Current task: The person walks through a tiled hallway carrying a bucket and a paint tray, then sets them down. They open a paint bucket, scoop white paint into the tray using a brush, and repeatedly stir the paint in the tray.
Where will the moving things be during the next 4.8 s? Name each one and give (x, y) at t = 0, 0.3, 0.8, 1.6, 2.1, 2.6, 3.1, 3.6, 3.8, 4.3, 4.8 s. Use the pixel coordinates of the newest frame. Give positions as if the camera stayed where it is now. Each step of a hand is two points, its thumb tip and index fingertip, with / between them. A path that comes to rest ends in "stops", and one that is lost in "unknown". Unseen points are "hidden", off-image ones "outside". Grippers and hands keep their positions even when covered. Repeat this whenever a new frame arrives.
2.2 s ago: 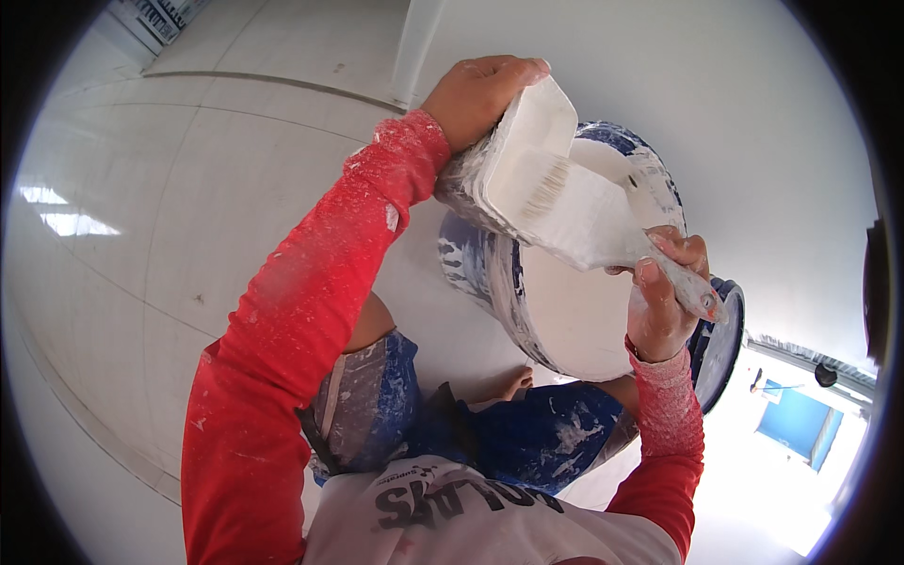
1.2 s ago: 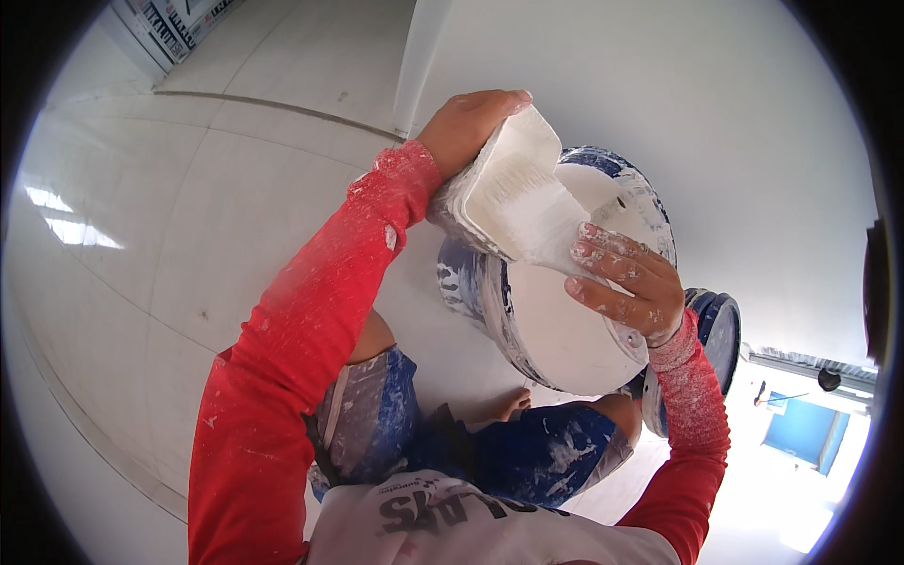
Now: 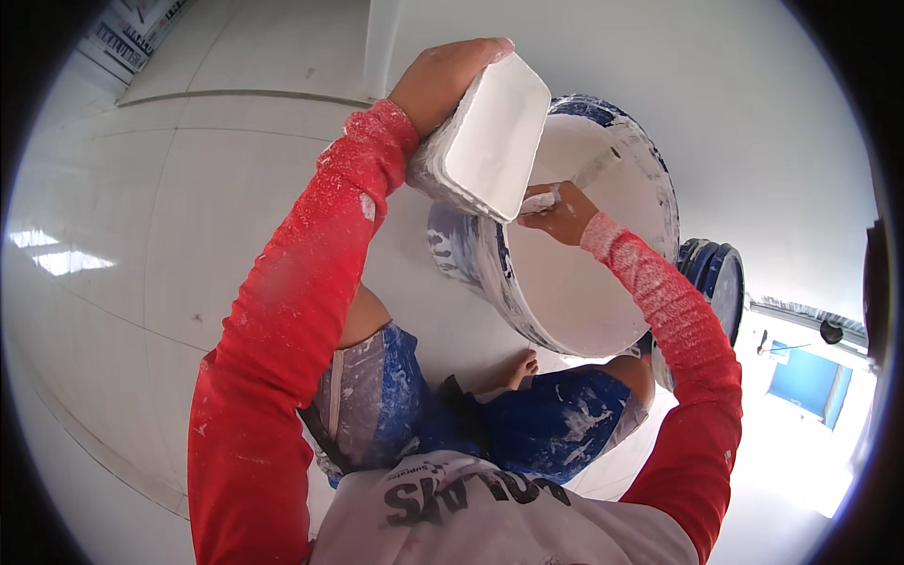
wide paintbrush: (534, 203) (651, 204) (677, 169) (593, 191) (625, 209) (639, 182) (562, 185) (589, 228) (652, 233) (597, 167) (590, 201)
left hand: (493, 61)/(509, 58) (498, 53)/(515, 51) (507, 40)/(514, 53) (505, 39)/(514, 53) (508, 44)/(514, 55) (500, 45)/(508, 69) (491, 46)/(497, 68) (487, 51)/(494, 58) (482, 50)/(495, 58) (485, 62)/(496, 58) (483, 45)/(495, 54)
right hand: (529, 220)/(519, 213) (672, 219)/(669, 192) (734, 182)/(718, 155) (645, 219)/(641, 188) (687, 238)/(681, 209) (650, 228)/(666, 199) (582, 258)/(583, 232) (626, 299)/(632, 279) (685, 293)/(703, 261) (648, 205)/(649, 177) (624, 251)/(645, 224)

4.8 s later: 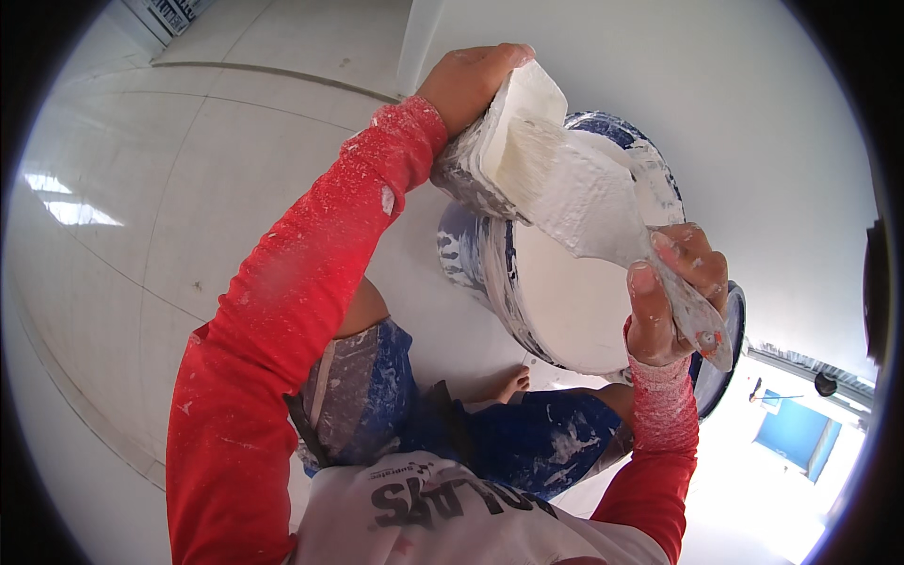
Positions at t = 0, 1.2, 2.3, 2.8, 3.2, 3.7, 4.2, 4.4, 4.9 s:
wide paintbrush: (607, 219) (681, 251) (613, 237) (741, 235) (619, 174) (600, 196) (680, 221) (663, 207) (592, 193)
left hand: (519, 54)/(529, 65) (513, 59)/(521, 68) (518, 56)/(522, 70) (510, 75)/(523, 67) (522, 56)/(531, 69) (516, 75)/(530, 69) (528, 57)/(526, 82) stops
right hand: (636, 273)/(660, 249) (703, 307)/(730, 275) (652, 268)/(670, 251) (784, 285)/(771, 246) (681, 183)/(653, 157) (657, 204)/(628, 181) (714, 255)/(704, 216) (667, 263)/(694, 228) (613, 249)/(624, 224)

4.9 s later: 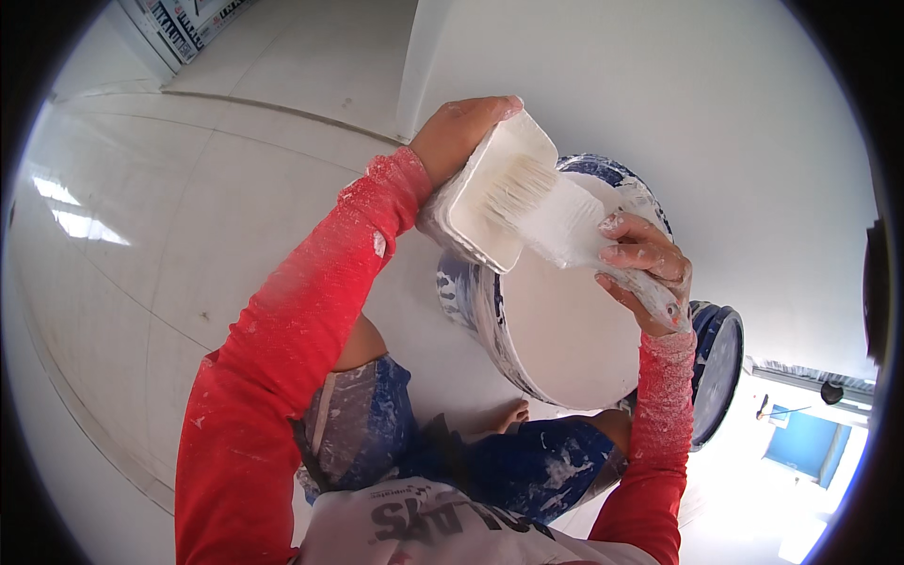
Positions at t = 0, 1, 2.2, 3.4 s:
wide paintbrush: (576, 233) (560, 252) (584, 251) (558, 255)
right hand: (598, 284)/(606, 261) (543, 269)/(541, 257) (626, 267)/(630, 254) (577, 320)/(582, 307)

